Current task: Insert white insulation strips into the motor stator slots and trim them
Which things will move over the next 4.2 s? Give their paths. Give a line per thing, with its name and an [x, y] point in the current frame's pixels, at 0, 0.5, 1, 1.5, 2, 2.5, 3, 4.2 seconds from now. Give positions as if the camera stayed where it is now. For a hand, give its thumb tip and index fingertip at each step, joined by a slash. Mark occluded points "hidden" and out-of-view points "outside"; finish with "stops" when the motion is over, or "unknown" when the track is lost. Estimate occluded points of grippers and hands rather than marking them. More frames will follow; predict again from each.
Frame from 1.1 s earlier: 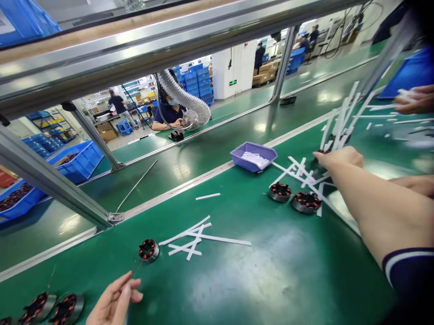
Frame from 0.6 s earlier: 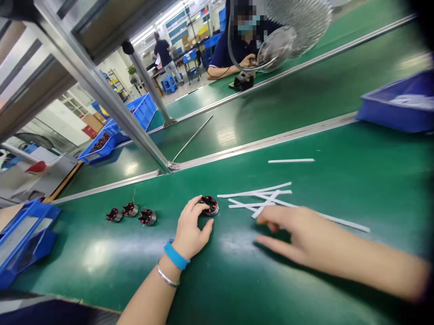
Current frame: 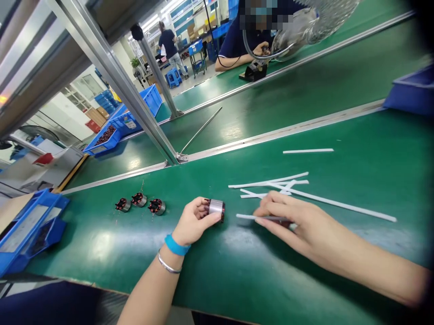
motor stator with copper windings: [215, 210] [231, 232] [220, 228] [262, 239] [246, 234] [232, 233] [255, 244] [231, 235]
white insulation strip: [261, 218] [271, 227] [269, 224] [266, 221] [263, 219] [267, 233] [276, 233] [267, 246]
white insulation strip: hidden hidden hidden [262, 196] [262, 196] [267, 220] [264, 226] [270, 237]
white insulation strip: [252, 193] [252, 193] [252, 193] [252, 193] [252, 193] [252, 193] [252, 193] [277, 229]
left hand: [225, 214]/[218, 206] [250, 240]/[244, 215] [247, 229]/[237, 224] [245, 235]/[247, 227] [242, 229]/[241, 225] [239, 226]/[239, 215] [249, 236]/[251, 222] [242, 232]/[236, 217]
right hand: [257, 221]/[258, 228] [258, 230]/[260, 230] [251, 229]/[257, 228] [252, 230]/[267, 238] [259, 204]/[257, 198] [265, 220]/[263, 227] [258, 228]/[268, 240] [269, 227]/[288, 235]

